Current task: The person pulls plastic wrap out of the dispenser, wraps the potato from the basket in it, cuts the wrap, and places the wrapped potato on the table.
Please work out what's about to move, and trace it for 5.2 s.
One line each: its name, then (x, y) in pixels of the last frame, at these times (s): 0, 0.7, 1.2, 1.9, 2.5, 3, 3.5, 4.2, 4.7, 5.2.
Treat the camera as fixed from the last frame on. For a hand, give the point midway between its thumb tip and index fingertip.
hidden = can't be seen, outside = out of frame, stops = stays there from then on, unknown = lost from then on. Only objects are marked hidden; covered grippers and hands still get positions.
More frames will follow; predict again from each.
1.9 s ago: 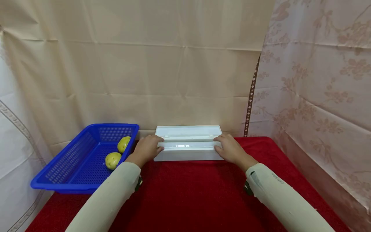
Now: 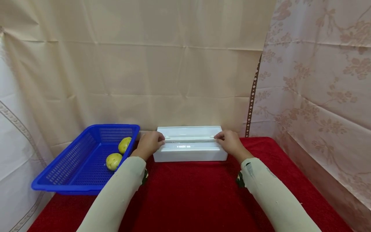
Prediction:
clear plastic wrap sheet: (190, 142) (190, 141) (190, 139) (191, 136) (191, 134) (191, 132) (192, 130) (192, 127) (193, 124) (194, 122)
left hand: (165, 142) (164, 138) (163, 135) (161, 130) (161, 125) (161, 121) (160, 118) (159, 113) (158, 109) (157, 105)
right hand: (216, 139) (218, 137) (220, 134) (222, 129) (224, 124) (225, 121) (226, 118) (229, 113) (231, 110) (234, 106)

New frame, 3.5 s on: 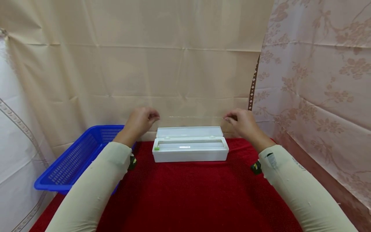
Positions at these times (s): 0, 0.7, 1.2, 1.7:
clear plastic wrap sheet: (191, 130) (192, 127) (192, 125) (193, 123)
left hand: (159, 118) (159, 113) (158, 110) (157, 106)
right hand: (225, 118) (227, 113) (230, 110) (233, 106)

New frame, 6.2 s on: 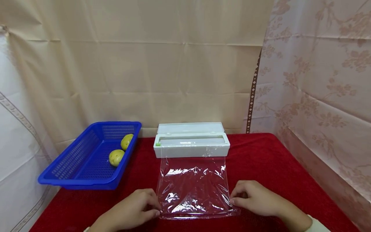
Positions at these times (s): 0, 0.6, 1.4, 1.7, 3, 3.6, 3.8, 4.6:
left hand: (162, 211) (162, 184) (160, 182) (160, 183) (131, 134) (119, 132) (118, 136) (117, 152)
right hand: (230, 201) (226, 179) (232, 171) (232, 170) (226, 177) stops

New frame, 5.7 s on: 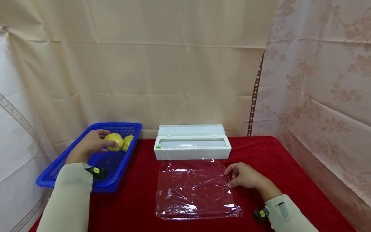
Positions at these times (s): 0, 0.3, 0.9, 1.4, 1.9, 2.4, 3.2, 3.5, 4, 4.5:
yellow potato: (114, 142) (117, 136) (129, 137) (145, 146) (155, 152) (165, 156) (184, 173) (190, 182) (198, 192) (199, 194)
left hand: (115, 140) (118, 133) (129, 133) (147, 144) (159, 147) (169, 153) (185, 171) (191, 180) (199, 191) (199, 194)

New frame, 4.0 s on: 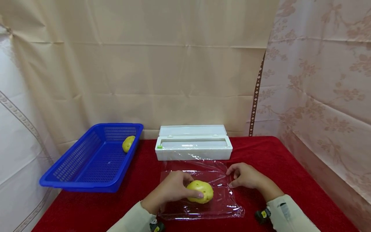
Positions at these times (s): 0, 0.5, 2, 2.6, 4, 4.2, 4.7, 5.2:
clear plastic wrap sheet: (197, 187) (197, 187) (197, 187) (197, 183) (198, 181) (197, 179) stops
left hand: (200, 191) (201, 194) (172, 210) (166, 221) (165, 208) (165, 202) (166, 194) (166, 188)
right hand: (228, 181) (228, 182) (231, 174) (235, 215) (236, 207) (236, 202) (235, 195) (230, 188)

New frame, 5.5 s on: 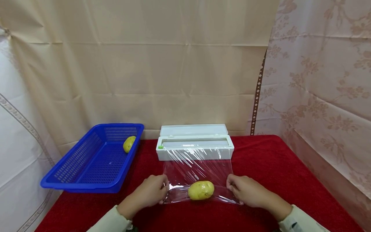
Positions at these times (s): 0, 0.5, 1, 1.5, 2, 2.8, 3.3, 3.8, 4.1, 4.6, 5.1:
yellow potato: (201, 191) (201, 189) (201, 189) (201, 189) (200, 193) (203, 199) (203, 199) (202, 199) (201, 196) (201, 192) (200, 189)
left hand: (169, 189) (172, 190) (173, 191) (173, 191) (172, 191) (171, 192) (198, 207) (198, 201) (197, 196) (196, 189) (196, 184)
right hand: (229, 188) (229, 187) (228, 190) (232, 190) (231, 189) (234, 189) (212, 208) (211, 204) (210, 196) (209, 186) (207, 185)

